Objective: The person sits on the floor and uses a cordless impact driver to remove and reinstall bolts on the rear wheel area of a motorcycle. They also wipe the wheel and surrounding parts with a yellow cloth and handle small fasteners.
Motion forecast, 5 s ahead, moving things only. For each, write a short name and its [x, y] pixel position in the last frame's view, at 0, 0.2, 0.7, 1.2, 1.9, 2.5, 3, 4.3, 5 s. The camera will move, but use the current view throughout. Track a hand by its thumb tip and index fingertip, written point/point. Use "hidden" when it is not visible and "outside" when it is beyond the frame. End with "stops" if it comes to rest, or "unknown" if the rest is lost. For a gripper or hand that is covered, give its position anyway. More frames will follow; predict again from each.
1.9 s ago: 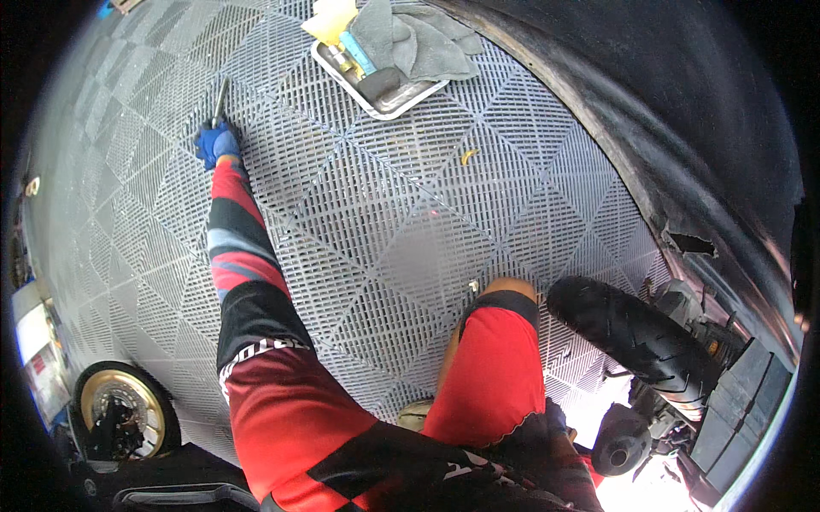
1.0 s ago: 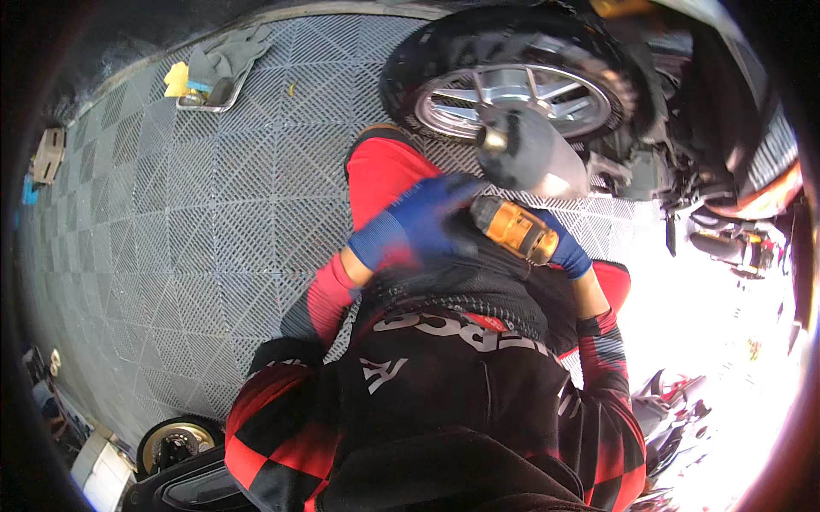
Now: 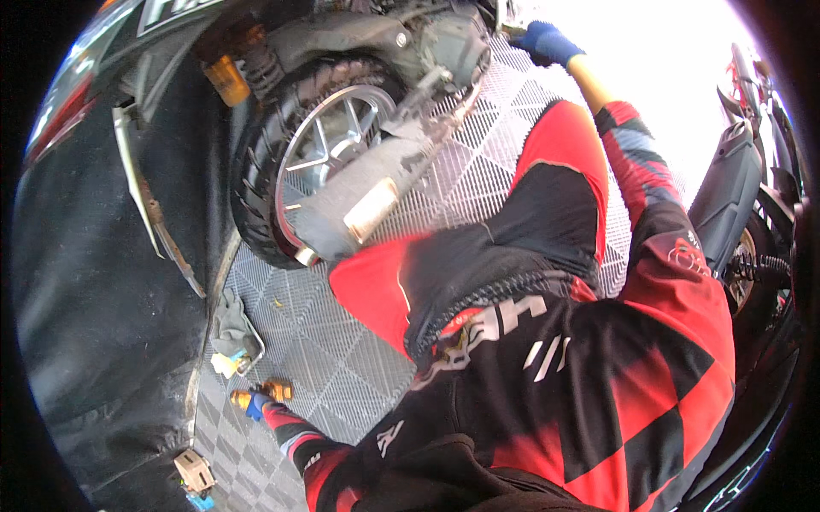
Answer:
orange and black scooter: [352, 77] [352, 77] [352, 77] [352, 77] [352, 77] outside outside outside outside
metal kick-start lever: [515, 33] [511, 30] [513, 28] [510, 32] [524, 5] [529, 12] stops
left hand: [250, 386]/[249, 410] [238, 387]/[244, 390] [224, 371]/[219, 388] unknown
right hand: [510, 44]/[533, 43] [513, 42]/[528, 38] [523, 44]/[525, 40] [511, 47]/[512, 47] [534, 13]/[546, 21] unknown

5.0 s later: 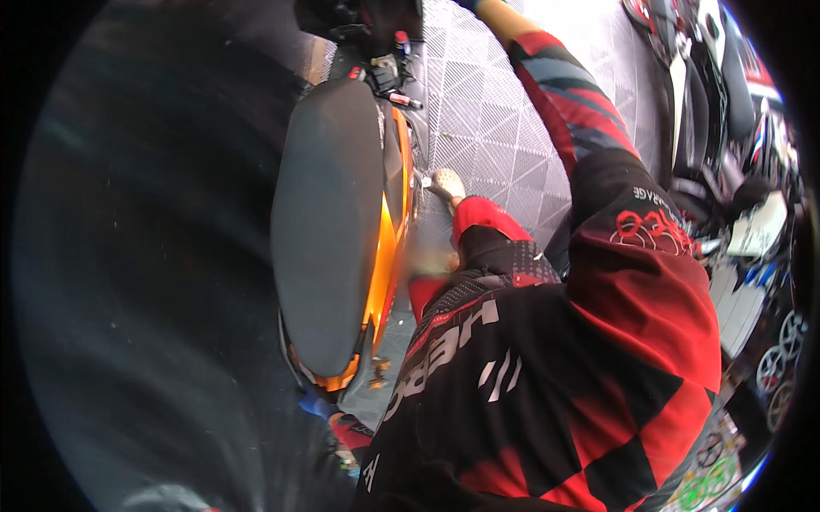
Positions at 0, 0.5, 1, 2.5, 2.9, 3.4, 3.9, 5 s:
orange and black scooter: [346, 192] [342, 177] [345, 119] [381, 119] [342, 122] [346, 168] [460, 194] [460, 194]
left hand: [304, 380]/[310, 386] [297, 378]/[303, 384] [271, 293]/[264, 307] [294, 222]/[265, 245] [303, 218]/[267, 240] [351, 195]/[300, 193] [234, 348]/[235, 341] [263, 367]/[260, 353]
right hand: outside outside [462, 119]/[468, 112] [352, 0]/outside [363, 17]/[364, 6] [413, 48]/[428, 25] [531, 304]/[532, 301] [377, 385]/[379, 381]

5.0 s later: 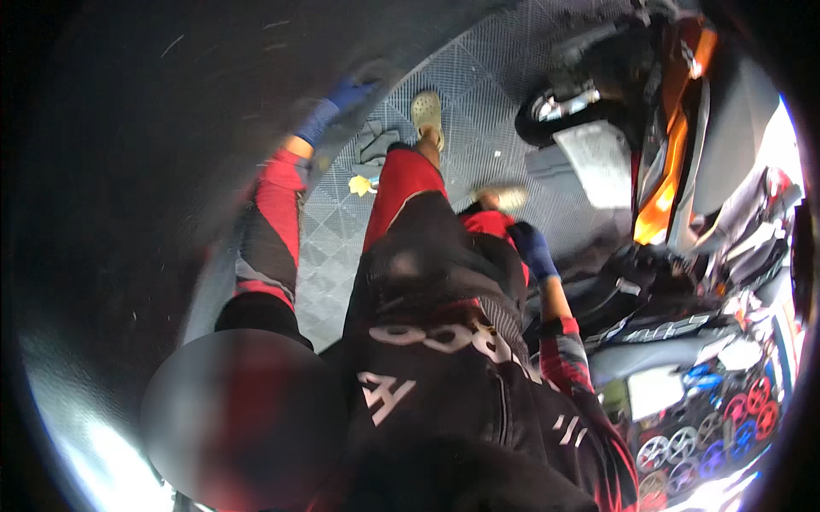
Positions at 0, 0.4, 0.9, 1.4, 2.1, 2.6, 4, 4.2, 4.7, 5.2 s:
small brake adjuster nut: hidden hidden hidden hidden [519, 89] [540, 90] [542, 82] [544, 83] [536, 79] [544, 82]
left hand: [382, 90]/[384, 66] [412, 68]/[402, 35] [479, 39]/[473, 31] [549, 77]/[554, 75] [521, 92]/[519, 94] [540, 87]/[552, 92] [552, 79]/[549, 82] [551, 79]/[549, 83] [538, 78]/[541, 79] [540, 80]/[542, 76]
right hand: [513, 236]/[511, 232] [513, 214]/[511, 212] [470, 173]/[469, 173] [487, 117]/[510, 127] [518, 85]/[525, 92] [535, 91]/[538, 95] [536, 85]/[545, 95] [537, 83]/[546, 95] [539, 87]/[537, 84] [539, 80]/[538, 78]

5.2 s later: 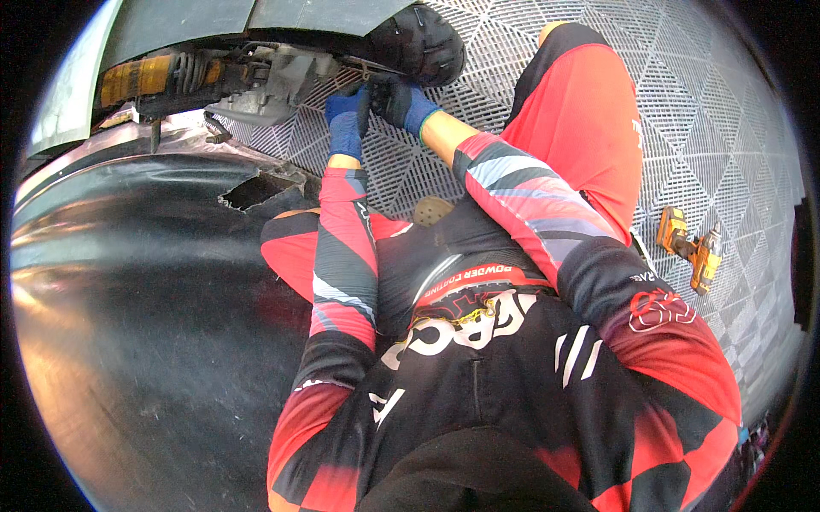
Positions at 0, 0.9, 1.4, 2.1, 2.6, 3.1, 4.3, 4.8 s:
left hand: [368, 86]/[364, 86] [372, 89]/[368, 76] [348, 78]/[358, 69] [346, 80]/[354, 73] [348, 80]/[354, 72] [348, 74]/[352, 80] [345, 76]/[355, 72] [349, 79]/[357, 74]
right hand: [369, 87]/[367, 91] [375, 86]/[384, 68] [378, 82]/[380, 69] [368, 81]/[370, 64] [367, 80]/[369, 64] [368, 85]/[377, 64] [364, 84]/[364, 61] [368, 81]/[373, 64]

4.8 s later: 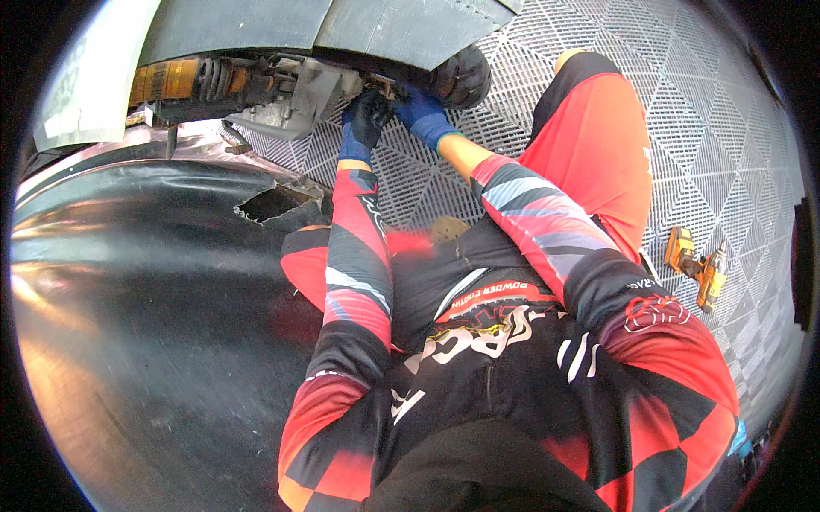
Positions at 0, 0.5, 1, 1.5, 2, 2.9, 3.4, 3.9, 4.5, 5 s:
small brake adjuster nut: [384, 97] [385, 101] [385, 100] [384, 99] [383, 98] [387, 98] [402, 102] [403, 100] [399, 93] hidden
left hand: [370, 97]/[377, 92] [367, 99]/[375, 94] [385, 93]/[379, 88] [384, 92]/[373, 86] [375, 96]/[380, 91] [396, 110]/[390, 88] [402, 104]/[400, 89] [403, 106]/[400, 89] [402, 103]/[401, 88] [395, 86]/[366, 82]
right hand: [388, 100]/[393, 83] [384, 99]/[389, 84] [387, 97]/[390, 83] [390, 99]/[392, 88] [389, 100]/[392, 87] [389, 98]/[393, 77] [412, 104]/[414, 95] [404, 103]/[411, 94] [401, 100]/[403, 87] [404, 102]/[403, 91]

